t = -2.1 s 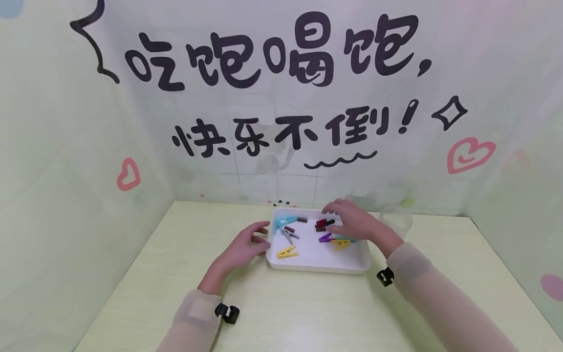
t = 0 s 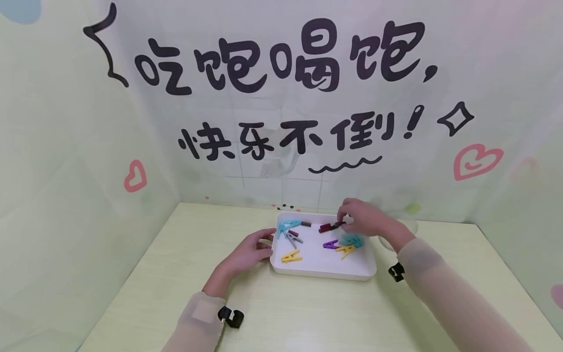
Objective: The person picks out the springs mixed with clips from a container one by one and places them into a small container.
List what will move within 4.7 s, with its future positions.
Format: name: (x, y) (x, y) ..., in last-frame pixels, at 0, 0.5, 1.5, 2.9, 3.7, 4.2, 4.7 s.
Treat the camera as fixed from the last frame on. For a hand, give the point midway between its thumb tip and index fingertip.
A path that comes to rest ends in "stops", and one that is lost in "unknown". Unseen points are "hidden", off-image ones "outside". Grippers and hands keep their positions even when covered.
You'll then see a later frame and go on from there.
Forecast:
brown coil spring: (340, 224) (368, 213) (390, 238) stops
black coil spring: (334, 227) (334, 227) (334, 227) (334, 227) (335, 229) (337, 225) (344, 217)
right hand: (332, 226) (361, 216) (390, 220) (332, 219) (327, 230) (330, 228) (336, 221)

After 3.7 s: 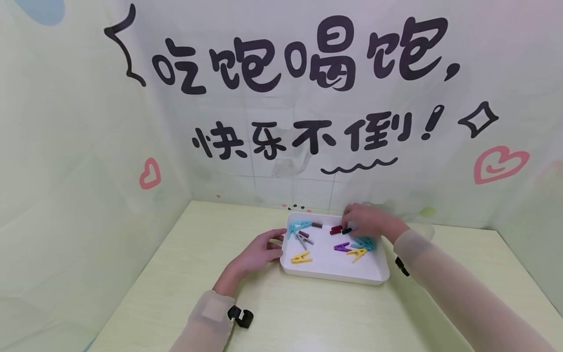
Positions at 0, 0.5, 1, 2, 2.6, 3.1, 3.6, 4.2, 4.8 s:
black coil spring: (347, 231) (350, 227) (356, 220) (387, 217) (408, 219) (417, 225) (410, 249) stops
right hand: (338, 232) (342, 230) (348, 223) (381, 219) (401, 222) (410, 228) (396, 219) (370, 223) (356, 233)

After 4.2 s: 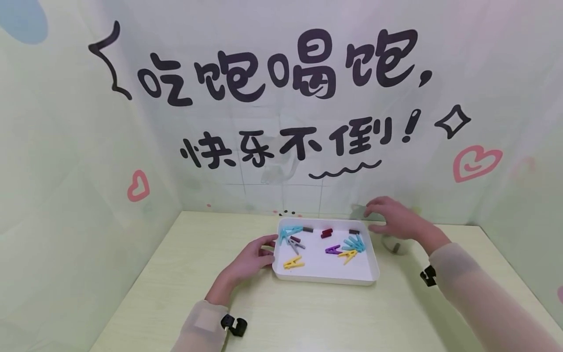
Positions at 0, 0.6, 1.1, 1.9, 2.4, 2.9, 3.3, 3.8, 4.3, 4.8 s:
dark brown coil spring: (355, 232) (354, 231) (354, 234) (358, 226) (370, 221) (393, 218) (403, 224) (394, 235) (394, 235) hidden
right hand: (359, 224) (345, 235) (344, 237) (348, 230) (363, 223) (384, 222) (394, 227) (388, 222) (369, 217) (345, 222)

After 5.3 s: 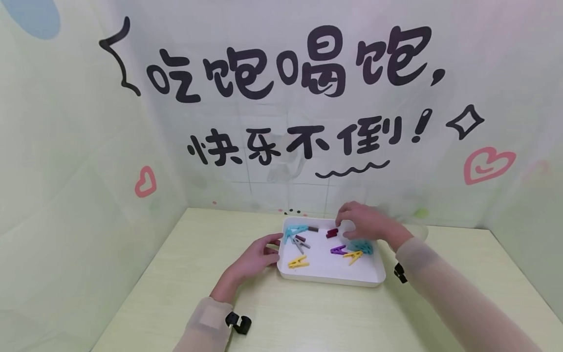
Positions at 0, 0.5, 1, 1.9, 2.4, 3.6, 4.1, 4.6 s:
dark red coil spring: (332, 235) (332, 235) (335, 237) (347, 227) (365, 224) (411, 226) (404, 251) (404, 251)
right hand: (332, 232) (323, 238) (326, 240) (340, 230) (357, 226) (402, 230) (398, 222) (383, 215)

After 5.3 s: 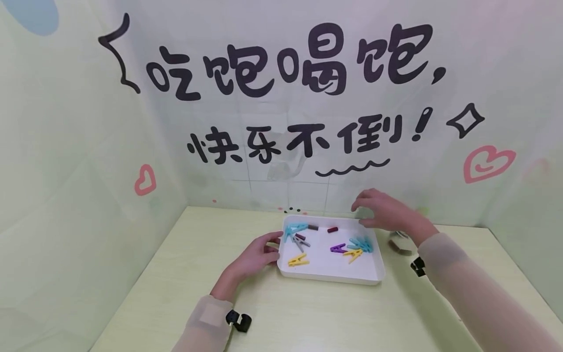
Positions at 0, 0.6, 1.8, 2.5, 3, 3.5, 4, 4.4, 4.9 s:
dark red coil spring: (333, 230) (333, 230) (341, 228) (353, 222) (372, 220) (393, 221) (412, 224) (406, 236) (406, 236)
right hand: (348, 218) (326, 230) (336, 230) (348, 224) (367, 222) (389, 225) (407, 228) (406, 223) (388, 214)

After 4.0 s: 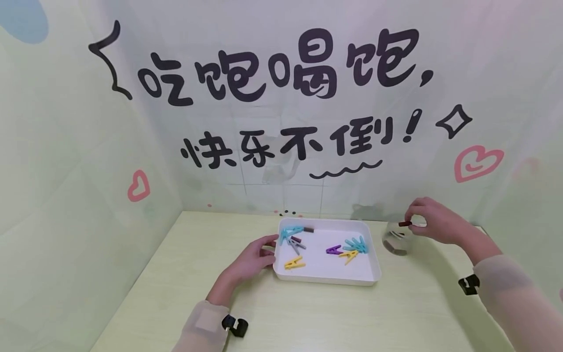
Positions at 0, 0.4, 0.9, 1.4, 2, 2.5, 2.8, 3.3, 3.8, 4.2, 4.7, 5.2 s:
dark red coil spring: (405, 224) (400, 236) (400, 236) hidden hidden hidden hidden hidden hidden hidden hidden hidden
brown coil spring: (309, 230) (309, 230) (309, 230) (309, 230) (309, 230) (309, 230) (308, 229) (312, 231) (317, 233) (321, 225) (328, 222) (345, 220)
right hand: (400, 227) (399, 223) (381, 214) (351, 211) (317, 217) (304, 226) (301, 231) (302, 235) (308, 236) (313, 230) (321, 226) (338, 223)

